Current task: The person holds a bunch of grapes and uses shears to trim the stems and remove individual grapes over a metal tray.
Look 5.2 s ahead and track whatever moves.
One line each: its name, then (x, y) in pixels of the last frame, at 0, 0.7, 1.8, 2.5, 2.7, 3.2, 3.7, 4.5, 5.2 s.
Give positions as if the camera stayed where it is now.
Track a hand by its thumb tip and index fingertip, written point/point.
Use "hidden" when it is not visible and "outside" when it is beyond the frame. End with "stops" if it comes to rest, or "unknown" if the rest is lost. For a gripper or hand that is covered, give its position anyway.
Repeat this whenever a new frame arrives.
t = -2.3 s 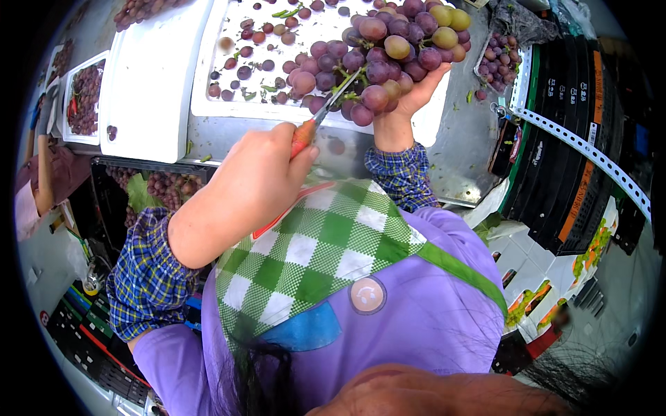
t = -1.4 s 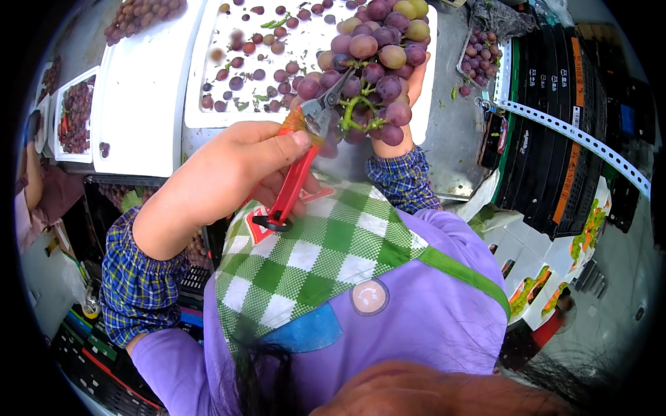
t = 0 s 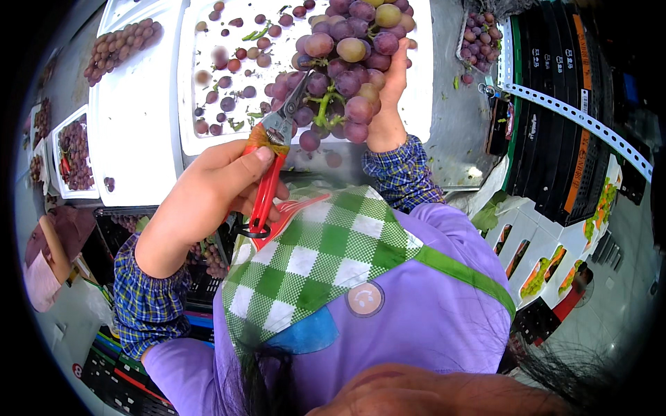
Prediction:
large bunch of purple and green grapes: (347, 68) (356, 68) (364, 68) (357, 75) (358, 72) (360, 66) (360, 67) (354, 75) (342, 82)
red-handled pruning shears: (272, 144) (282, 136) (306, 143) (306, 148) (295, 150) (286, 162) (302, 154) (228, 130) (226, 184)
left hand: (268, 150)/(281, 165) (293, 144)/(284, 163) (322, 147)/(312, 170) (317, 151)/(323, 173) (309, 154)/(311, 178) (260, 156)/(320, 164) (275, 144)/(337, 155) (199, 132)/(255, 124) (215, 181)/(239, 181)
right hand: (410, 39)/(355, 19) (419, 49)/(367, 25) (434, 59)/(388, 27) (428, 50)/(365, 22) (423, 50)/(365, 23) (431, 51)/(378, 18) (426, 51)/(367, 22) (422, 54)/(374, 24) (412, 50)/(365, 28)

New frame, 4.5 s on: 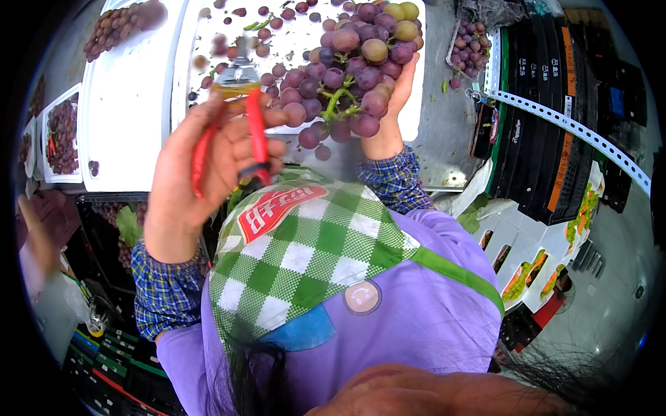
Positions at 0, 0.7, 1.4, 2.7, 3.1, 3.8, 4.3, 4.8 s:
large bunch of purple and green grapes: (354, 69) (341, 75) (350, 71) (362, 60) (365, 59) (368, 56) (378, 53) (377, 72)
red-handled pruning shears: (235, 99) (215, 168) (268, 181) (294, 154) (303, 144) (310, 137) (305, 159) (280, 198)
left hand: (207, 96)/(262, 98) (205, 164)/(228, 167) (227, 171)/(280, 197) (261, 150)/(317, 161) (268, 141)/(327, 151) (279, 134)/(325, 141) (280, 162)/(317, 178) (248, 207)/(295, 210)
right hand: (420, 54)/(378, 24) (411, 50)/(369, 26) (417, 55)/(371, 25) (444, 63)/(399, 24) (442, 62)/(410, 29) (447, 65)/(412, 25) (455, 68)/(427, 26) (444, 59)/(404, 19)

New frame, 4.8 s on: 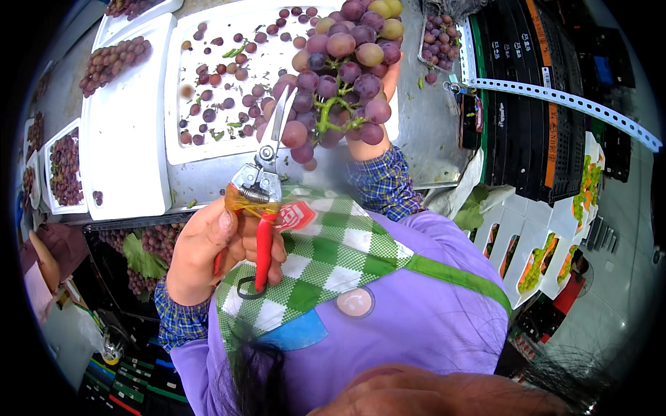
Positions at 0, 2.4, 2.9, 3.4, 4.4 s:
large bunch of purple and green grapes: (341, 77) (326, 76) (326, 73) (327, 73) hidden
red-handled pruning shears: (254, 200) (278, 148) (254, 132) (266, 140) (197, 135)
left hand: (223, 208)/(272, 212) (250, 139)/(297, 152) (227, 133)/(273, 144) (234, 130)/(285, 160) (175, 144)/(216, 141)
right hand: (403, 51)/(356, 21) (389, 55)/(346, 28) (388, 53)/(342, 28) (386, 53)/(336, 31) unknown

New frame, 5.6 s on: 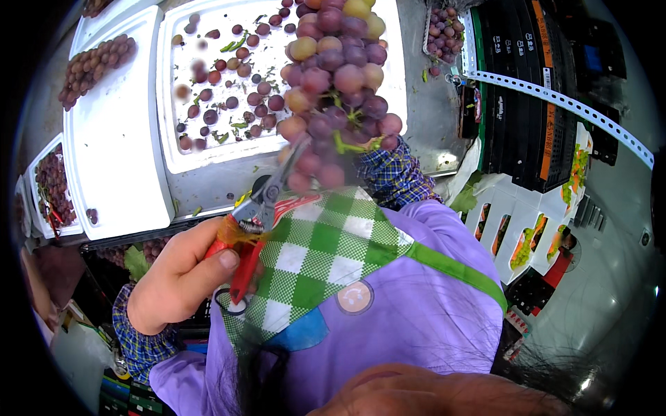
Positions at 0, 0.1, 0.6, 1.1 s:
large bunch of purple and green grapes: hidden (332, 79) (333, 67) (343, 69)
red-handled pruning shears: (246, 227) (248, 218) (307, 189) (331, 187)
left hand: (237, 254)/(257, 237) (235, 248)/(258, 226) (287, 188)/(325, 199) (300, 185)/(361, 190)

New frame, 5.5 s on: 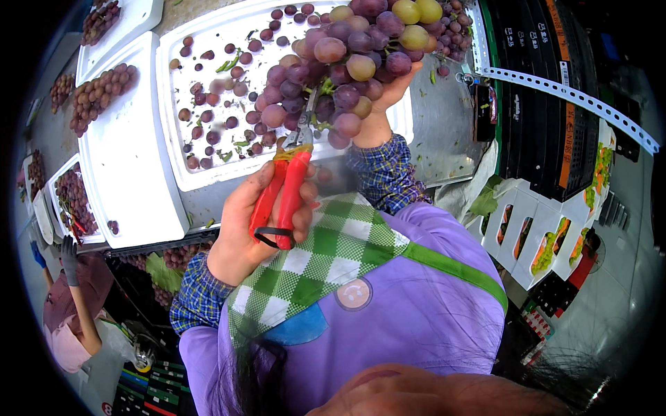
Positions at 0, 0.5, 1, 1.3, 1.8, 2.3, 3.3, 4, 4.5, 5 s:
large bunch of purple and green grapes: hidden hidden hidden (342, 61) (346, 76) (337, 100) (329, 107) (331, 98) (340, 86) (369, 85)
red-handled pruning shears: (290, 161) (291, 200) (253, 203) (250, 187) (271, 167) hidden hidden hidden (267, 170) (267, 170)
single reddish grape: (324, 174) (324, 174) (324, 174) (324, 174) (324, 174) (324, 174) (324, 174) (324, 174) (324, 174) (292, 143)
left hand: (261, 160)/(311, 166) (259, 200)/(303, 218) (250, 228)/(256, 212) (248, 210)/(238, 202) (278, 183)/(263, 162) (274, 151)/(297, 140) (291, 149)/(300, 140) (290, 154)/(303, 139) (223, 128)/(211, 106) (323, 172)/(328, 168)

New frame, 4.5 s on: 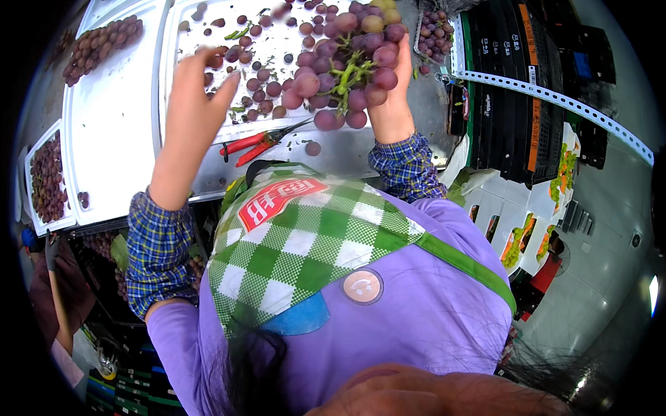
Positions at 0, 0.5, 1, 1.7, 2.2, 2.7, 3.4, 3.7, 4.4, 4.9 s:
large bunch of purple and green grapes: (349, 62) (376, 63) (391, 72) (393, 82) (370, 72) (352, 75) (341, 77) (348, 72) (366, 68) (359, 84)
red-handled pruning shears: (260, 140) (260, 140) (260, 140) (260, 140) (260, 140) (260, 140) (260, 140) (255, 144) (234, 181) (311, 105)
single reddish grape: (312, 149) (291, 112) (265, 69) hidden hidden hidden hidden hidden hidden hidden
left hand: (237, 80)/(231, 56) (313, 153)/(318, 150) (264, 92)/(262, 65) (232, 142)/(231, 138) (220, 142)/(219, 135) (225, 132)/(224, 132) (238, 148)/(231, 135) (245, 175)/(238, 133) (231, 198)/(227, 184) (201, 165)/(281, 85)
right hand: (405, 31)/(372, 14) (441, 39)/(410, 18) (449, 61)/(418, 38) (438, 89)/(411, 66) (422, 58)/(390, 34) (404, 53)/(363, 36) (390, 50)/(359, 35) (403, 49)/(370, 32) (420, 56)/(383, 35) (402, 54)/(349, 48)

